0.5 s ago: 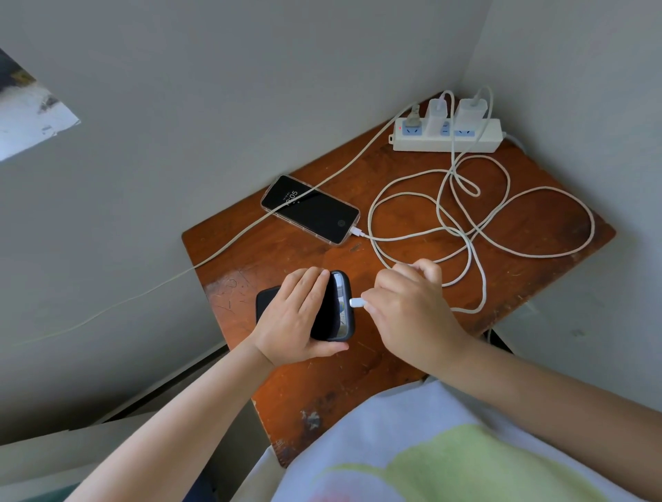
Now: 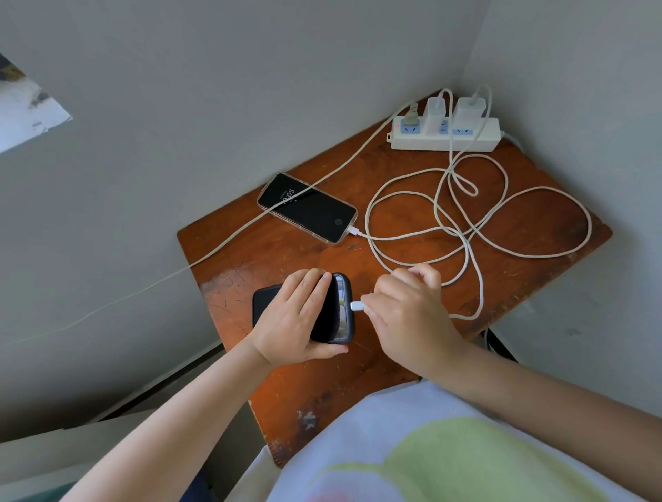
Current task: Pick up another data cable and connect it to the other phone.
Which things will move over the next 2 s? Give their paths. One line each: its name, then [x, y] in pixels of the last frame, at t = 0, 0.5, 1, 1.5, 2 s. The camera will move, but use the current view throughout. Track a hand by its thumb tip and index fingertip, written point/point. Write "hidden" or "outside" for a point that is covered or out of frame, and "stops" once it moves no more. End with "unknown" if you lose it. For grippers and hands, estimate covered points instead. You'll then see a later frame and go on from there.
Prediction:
smartphone in black case: [303, 309] [300, 311] [272, 278] [281, 257] [280, 257]
white charging cable: [358, 305] [356, 308] [330, 297] [328, 288] [328, 288]
left hand: [357, 327]/[327, 282] [354, 328]/[324, 289] [305, 315]/[317, 260] [300, 297]/[328, 250] [283, 299]/[240, 275]
right hand: [372, 309]/[370, 307] [371, 310]/[368, 308] [368, 300]/[368, 284] [351, 295]/[353, 265] [351, 294]/[354, 264]

